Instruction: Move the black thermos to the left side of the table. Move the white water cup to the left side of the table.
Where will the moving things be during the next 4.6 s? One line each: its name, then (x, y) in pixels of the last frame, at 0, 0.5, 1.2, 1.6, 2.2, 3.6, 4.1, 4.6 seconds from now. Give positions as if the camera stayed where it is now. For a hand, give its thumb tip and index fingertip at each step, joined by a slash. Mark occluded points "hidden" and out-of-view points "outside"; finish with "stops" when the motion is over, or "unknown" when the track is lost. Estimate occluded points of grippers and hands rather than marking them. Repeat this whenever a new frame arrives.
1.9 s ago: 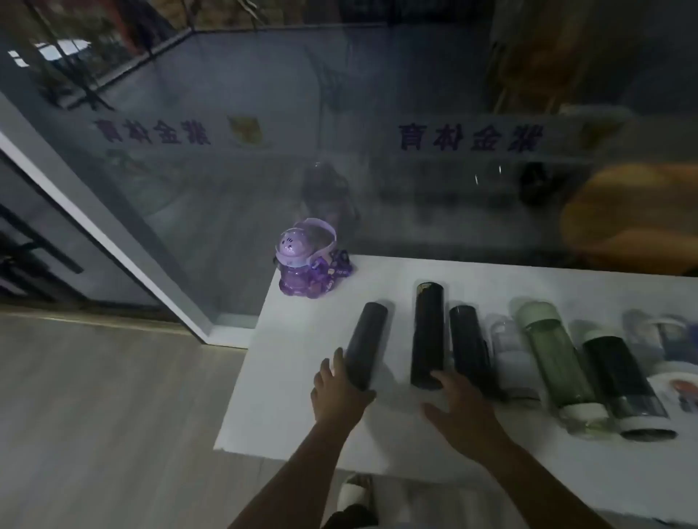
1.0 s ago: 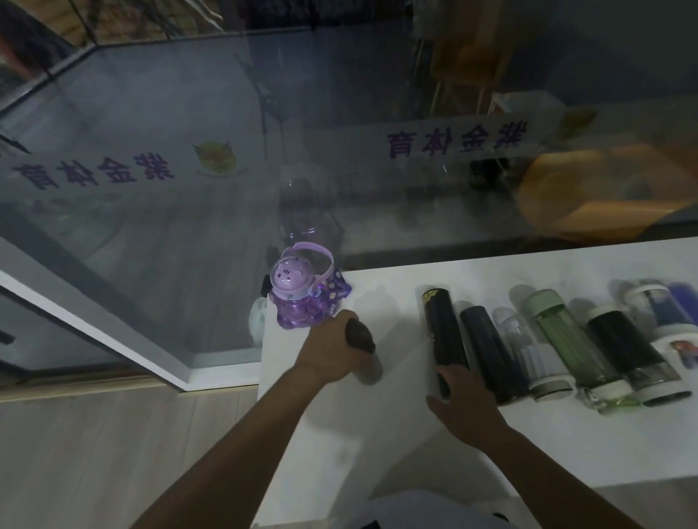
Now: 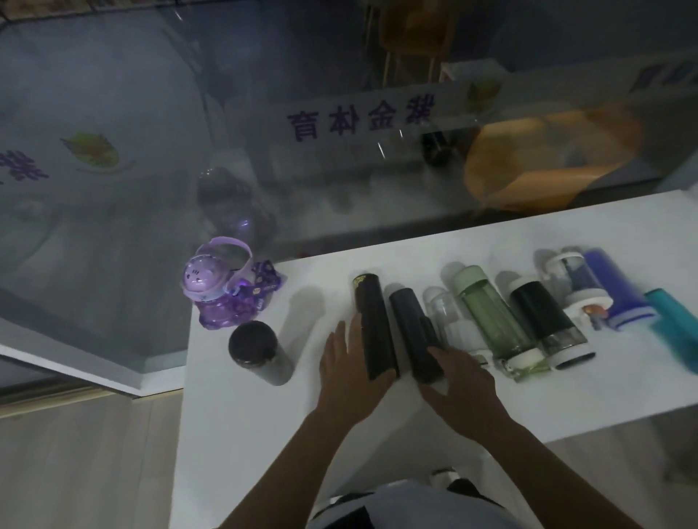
tall black thermos: (374, 326) (376, 325) (365, 349) (342, 389) (340, 401) stops
black thermos with strap: (416, 334) (416, 334) (416, 334) (416, 334) (416, 334) (403, 327) (391, 341) (388, 342)
left hand: (403, 364)/(358, 314) (415, 367)/(370, 357) (377, 385)/(354, 369) (346, 387)/(330, 346) (335, 402)/(313, 345) (425, 342)/(392, 326) (409, 346)/(393, 307) (460, 325)/(436, 280)
right hand: (419, 381)/(432, 345) (476, 385)/(470, 347) (458, 388)/(443, 352) (443, 395)/(428, 360) (453, 390)/(438, 356) (529, 382)/(514, 345) (519, 392)/(506, 352) (526, 395)/(512, 358)

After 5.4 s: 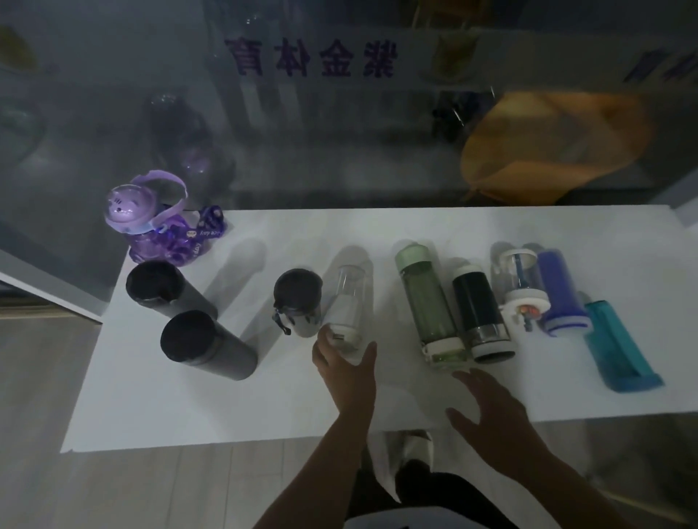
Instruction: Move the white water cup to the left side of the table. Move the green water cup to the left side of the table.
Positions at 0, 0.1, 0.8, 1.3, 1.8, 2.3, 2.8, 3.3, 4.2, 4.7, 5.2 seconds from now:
clear cup with white sleeve: (346, 309) (348, 311) (376, 288) (353, 244) (348, 256) (343, 245) stops
green translucent bottle: (430, 305) (430, 305) (430, 305) (430, 305) (430, 305) (430, 305) (430, 299) (434, 286) (410, 311) (416, 304) (416, 304)
black bottle with silver band: (481, 313) (481, 313) (481, 313) (481, 313) (481, 313) (481, 313) (481, 313) (481, 313) (481, 313) (481, 313) (498, 309)
left hand: (378, 348)/(331, 329) (372, 343)/(332, 328) (388, 309)/(370, 273) (363, 251)/(358, 220) (367, 244)/(363, 215) (389, 379)/(371, 331) (361, 406)/(341, 360) (360, 406)/(339, 360) (394, 409)/(378, 365) (528, 392)/(493, 338) (528, 343)/(473, 329)
right hand: (445, 407)/(453, 368) (447, 404)/(454, 366) (466, 354)/(457, 325) (483, 348)/(483, 317) (463, 364)/(472, 333) (420, 369)/(455, 324) (428, 358)/(458, 319) (439, 286)/(450, 250) (407, 318)/(408, 262) (586, 323)/(604, 296) (607, 352)/(611, 322)

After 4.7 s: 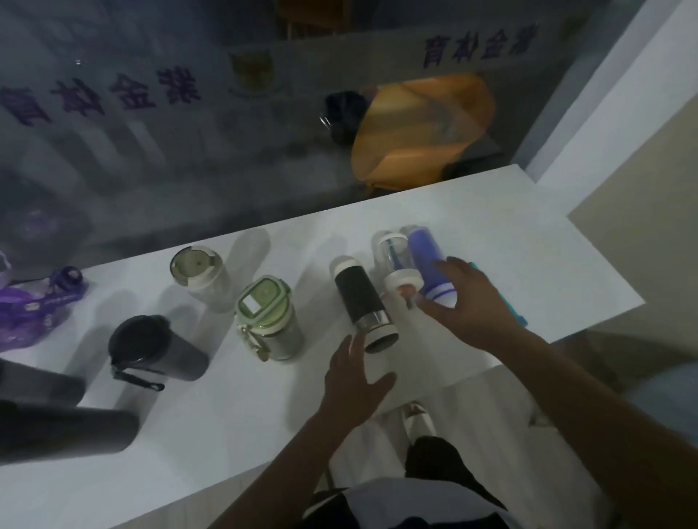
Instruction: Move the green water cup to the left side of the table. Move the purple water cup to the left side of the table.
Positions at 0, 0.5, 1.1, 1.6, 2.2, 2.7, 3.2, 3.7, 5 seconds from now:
black bottle with silver band: (363, 303) (366, 300) (355, 287) (332, 256) (319, 256) stops
white cup with ring lid: (398, 265) (398, 265) (398, 265) (398, 265) (398, 265) (399, 264) (394, 272) (378, 305) (366, 315)
teal blue bottle: (508, 310) (508, 310) (508, 310) (508, 310) (508, 310) (508, 310) (508, 310) (508, 310) (492, 297)
left hand: (397, 372)/(364, 328) (402, 323)/(355, 323) (383, 308)/(345, 300) (346, 245)/(332, 221) (396, 227)/(371, 195) (437, 278)/(389, 281) (428, 285)/(378, 290) (406, 304)/(363, 295) (481, 315)/(439, 278)
right hand: (416, 295)/(433, 264) (460, 312)/(461, 284) (458, 298)/(452, 273) (465, 295)/(462, 271) (469, 290)/(465, 263) (495, 299)/(490, 268) (499, 303)/(493, 276) (471, 306)/(460, 282) (505, 333)/(512, 308)

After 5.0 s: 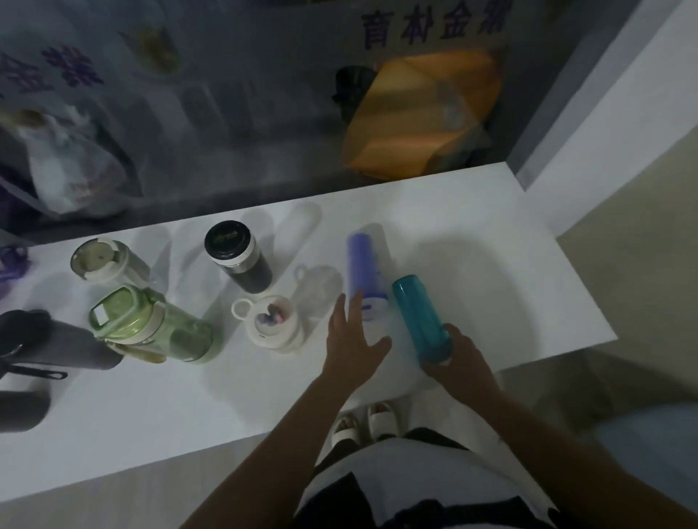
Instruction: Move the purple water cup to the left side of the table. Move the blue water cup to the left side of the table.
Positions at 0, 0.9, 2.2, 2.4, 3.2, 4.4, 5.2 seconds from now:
purple-blue tumbler: (366, 273) (372, 266) (388, 259) (395, 254) (421, 272) hidden hidden
teal blue bottle: (421, 317) (468, 222) (449, 231) stops
left hand: (391, 340)/(358, 293) (395, 297)/(347, 289) (386, 296)/(345, 275) (392, 267)/(359, 236) (418, 301)/(381, 252) outside outside
right hand: (414, 362)/(437, 333) (455, 221)/(460, 190) (460, 304)/(460, 273) (454, 319)/(449, 289) (444, 328)/(436, 300) outside outside

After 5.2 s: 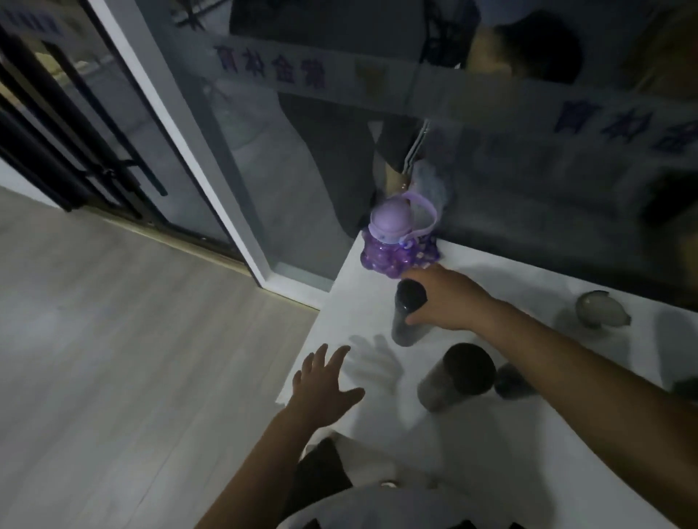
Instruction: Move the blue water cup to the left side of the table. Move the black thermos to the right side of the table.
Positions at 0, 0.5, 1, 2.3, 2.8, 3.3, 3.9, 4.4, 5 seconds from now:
dark grey thermos: (409, 312) (421, 294) (457, 248) stops
tall black thermos: (456, 377) (456, 377) (456, 377) (451, 380) (502, 305) (510, 263) stops
clear cup with white sleeve: (598, 312) (598, 312) (598, 312) (598, 312) (598, 312) (598, 312) (598, 312) (576, 317) (566, 297)
left hand: (363, 388)/(347, 343) (351, 342)/(356, 307) (351, 351)/(362, 312) (372, 366)/(389, 329) (379, 371)/(391, 331) (388, 380)/(394, 335) (406, 405)/(400, 357) (434, 401)/(431, 354) (428, 403)/(429, 354)
right hand: (407, 321)/(400, 279) (417, 287)/(424, 265) (448, 239)/(464, 221) (438, 385)/(458, 333) (511, 293)/(516, 251) (520, 255)/(521, 227) (568, 269)/(587, 242) (586, 335)/(590, 277) (571, 308)/(571, 267)

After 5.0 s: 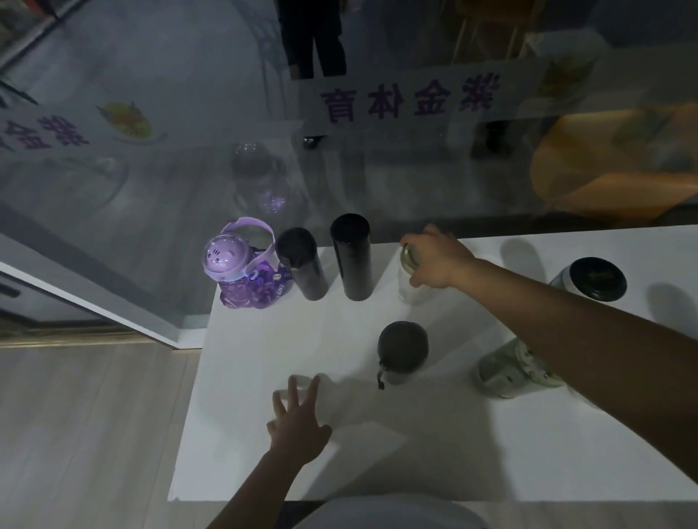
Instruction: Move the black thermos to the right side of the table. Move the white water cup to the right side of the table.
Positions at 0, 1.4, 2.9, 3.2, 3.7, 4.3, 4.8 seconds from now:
black thermos with strap: (401, 351) (412, 342) (470, 267) (479, 257) (478, 263) stops
green translucent bottle: (518, 369) (518, 369) (518, 369) (518, 369) (535, 358) stops
black bottle with silver band: (587, 284) (587, 284) (587, 284) (587, 284) (568, 292) (533, 264) (544, 264)
left hand: (328, 426)/(317, 374) (426, 378)/(410, 308) (497, 272)/(507, 218) (510, 315)/(527, 250) (578, 382)/(570, 318) (586, 392)/(560, 317) (584, 392)/(559, 317)
right hand: (412, 284)/(402, 244) (537, 385)/(579, 325) (562, 373)/(574, 304) (622, 311)/(641, 273) (582, 300)/(572, 256) (551, 274)/(535, 226) (569, 281)/(571, 229)

